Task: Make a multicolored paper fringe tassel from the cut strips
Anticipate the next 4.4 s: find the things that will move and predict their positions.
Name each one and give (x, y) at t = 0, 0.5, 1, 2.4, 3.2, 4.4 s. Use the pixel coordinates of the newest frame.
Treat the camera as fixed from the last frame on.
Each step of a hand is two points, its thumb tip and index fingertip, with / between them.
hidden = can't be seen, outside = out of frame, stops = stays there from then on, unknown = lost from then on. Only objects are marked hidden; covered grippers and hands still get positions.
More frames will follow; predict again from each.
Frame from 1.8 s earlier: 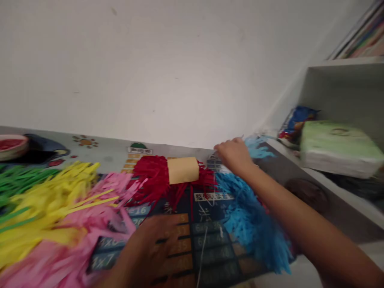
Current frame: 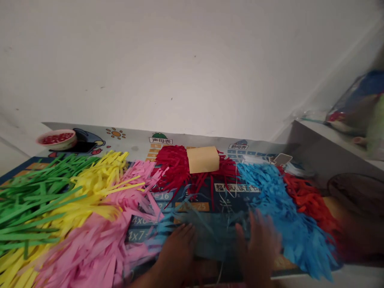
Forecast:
blue fringed paper sheet: (213, 234) (204, 230) (200, 225) (204, 218) (202, 215) (199, 212)
left hand: (193, 244)/(200, 235) (196, 242)/(200, 234) (188, 233)/(190, 239) (195, 232)/(191, 226) (190, 211)/(187, 218) (187, 217)/(191, 220)
right hand: (228, 228)/(237, 210) (211, 247)/(214, 225) (213, 233)/(208, 234) (223, 230)/(213, 221) (213, 211)/(216, 215) (213, 214)/(212, 217)

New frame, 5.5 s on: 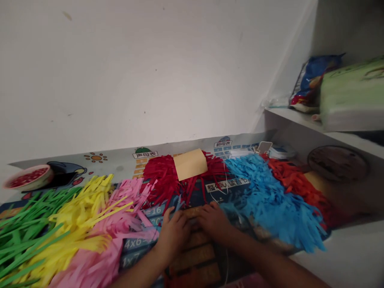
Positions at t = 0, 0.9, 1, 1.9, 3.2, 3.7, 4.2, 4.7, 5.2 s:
blue fringed paper sheet: (194, 221) (197, 216) (198, 221) (199, 285) (182, 272) (179, 285) (186, 274) (183, 259) (185, 263)
left hand: (187, 224)/(191, 227) (192, 218)/(195, 221) (187, 221)/(194, 221) (184, 269)/(192, 268) (188, 237)/(188, 242) (185, 250)/(187, 250) (189, 257)/(192, 252) (186, 261)/(187, 251) (190, 262)/(192, 262)
right hand: (199, 222)/(199, 223) (200, 217)/(201, 220) (199, 224)/(196, 221) (194, 265)/(196, 270) (232, 195)/(228, 194) (193, 247)/(193, 242) (195, 254)/(193, 253) (195, 255)/(192, 249) (197, 258)/(196, 263)

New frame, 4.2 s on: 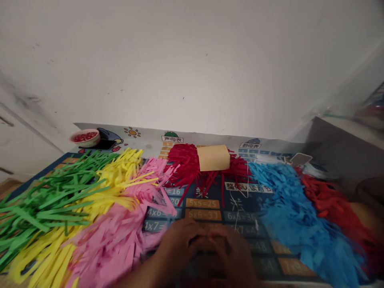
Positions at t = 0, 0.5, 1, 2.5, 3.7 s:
blue fringed paper sheet: (201, 252) (199, 238) (202, 243) (198, 241) (191, 260)
white string: (237, 214) (237, 214) (237, 214) (237, 213) (231, 229)
left hand: (205, 239)/(209, 236) (202, 241)/(204, 233) (207, 243)/(209, 244) (206, 235)/(202, 237) (195, 241)/(194, 244)
right hand: (211, 238)/(209, 237) (211, 239)/(208, 233) (214, 243)/(212, 246) (243, 196)/(240, 193) unknown

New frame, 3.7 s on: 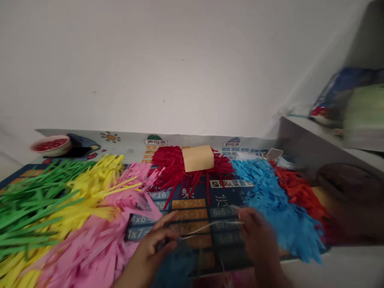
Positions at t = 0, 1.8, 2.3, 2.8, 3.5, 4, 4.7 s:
tan folded paper: (198, 158) (198, 158) (197, 158) (234, 152) (243, 160) stops
white string: (213, 225) (233, 242) (240, 216) (245, 198) stops
left hand: (179, 243)/(179, 246) (182, 279)/(188, 277) unknown

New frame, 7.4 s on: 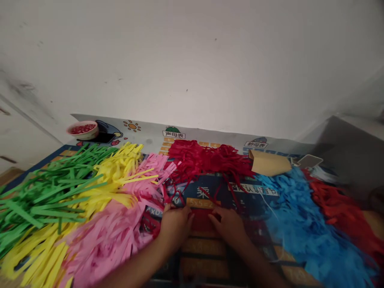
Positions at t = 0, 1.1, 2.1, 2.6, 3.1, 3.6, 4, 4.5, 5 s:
red fringed paper sheet: (202, 220) (201, 218) (204, 214) (201, 212) (201, 212) (203, 215) (200, 210) stops
left hand: (192, 213)/(189, 216) (189, 224)/(192, 220) (194, 219)/(192, 218) (188, 208)/(187, 216) (187, 208)/(188, 207) (195, 214)/(195, 215) (189, 210)/(191, 212) (188, 205)/(189, 207) (195, 208)/(196, 211)
right hand: (210, 214)/(211, 215) (221, 230)/(212, 220) (216, 220)/(211, 215) (214, 209)/(217, 214) (215, 209)/(217, 210) (209, 213)/(208, 211) (211, 213)/(213, 212) (211, 204)/(213, 205) (204, 207)/(207, 204)

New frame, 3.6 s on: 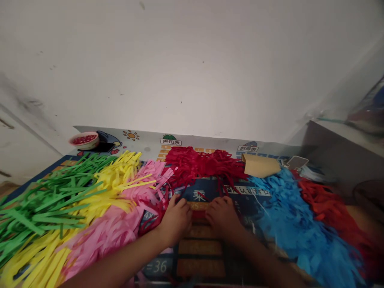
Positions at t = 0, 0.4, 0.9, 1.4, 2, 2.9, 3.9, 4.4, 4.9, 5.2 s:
red fringed paper sheet: (199, 217) (196, 212) (196, 211) (197, 210) (197, 209) (206, 253) (177, 232) (192, 265) (194, 269) (196, 269)
left hand: (191, 217)/(191, 217) (185, 212)/(187, 214) (184, 208)/(185, 210) (191, 210)/(193, 214) (187, 207)/(187, 209) (190, 233)/(200, 233) (176, 204)/(176, 213) (197, 221)/(201, 223) (194, 228)/(198, 233) (196, 233)/(200, 231)
right hand: (204, 214)/(204, 213) (207, 215)/(208, 214) (207, 206)/(209, 207) (200, 209)/(203, 207) (206, 207)/(208, 208) (201, 236)/(200, 237) (258, 204)/(253, 201) (217, 222)/(214, 223) (202, 229)/(202, 229) (203, 232)/(202, 231)

